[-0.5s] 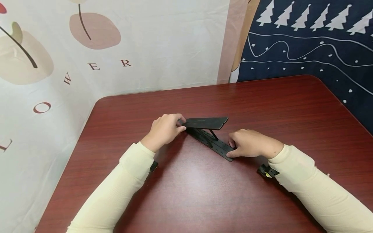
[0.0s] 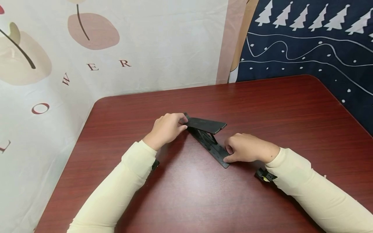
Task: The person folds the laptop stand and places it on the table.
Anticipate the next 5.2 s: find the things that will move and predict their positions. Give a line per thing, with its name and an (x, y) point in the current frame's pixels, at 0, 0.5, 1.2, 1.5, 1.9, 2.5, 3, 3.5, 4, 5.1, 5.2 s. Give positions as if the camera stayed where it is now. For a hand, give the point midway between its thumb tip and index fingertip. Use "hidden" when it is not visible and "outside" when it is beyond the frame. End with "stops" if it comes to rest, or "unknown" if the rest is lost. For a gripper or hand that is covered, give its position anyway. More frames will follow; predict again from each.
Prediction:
left hand: (182, 124) (184, 124) (187, 124) (190, 124) (195, 124) (192, 127) (194, 132) (195, 132) stops
right hand: (224, 159) (223, 166) (220, 170) (218, 175) (216, 177) (217, 166) (217, 140) (209, 132) stops

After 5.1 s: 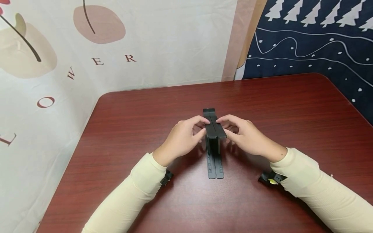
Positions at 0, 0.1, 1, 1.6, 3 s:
left hand: (203, 127) (204, 128) (203, 133) (202, 140) (204, 153)
right hand: (215, 127) (215, 127) (219, 133) (215, 139) (212, 153)

